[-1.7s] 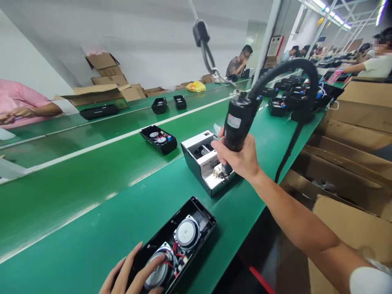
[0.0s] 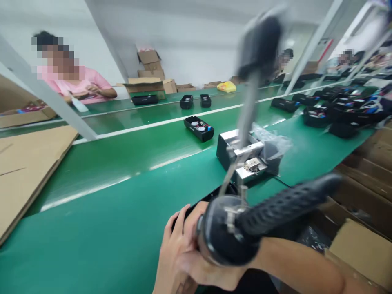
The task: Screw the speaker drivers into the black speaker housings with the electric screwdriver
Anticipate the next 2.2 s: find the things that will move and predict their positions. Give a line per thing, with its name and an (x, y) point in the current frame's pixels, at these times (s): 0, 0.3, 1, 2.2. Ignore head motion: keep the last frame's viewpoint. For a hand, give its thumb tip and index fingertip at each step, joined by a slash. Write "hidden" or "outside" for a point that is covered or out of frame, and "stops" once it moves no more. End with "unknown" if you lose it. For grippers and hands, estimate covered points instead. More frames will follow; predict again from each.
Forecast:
black electric screwdriver: (222, 233) (313, 134) (321, 156) (287, 165)
right hand: (162, 268)/(190, 242) (265, 142)/(271, 138) (275, 171)/(276, 160) (251, 181)/(256, 172)

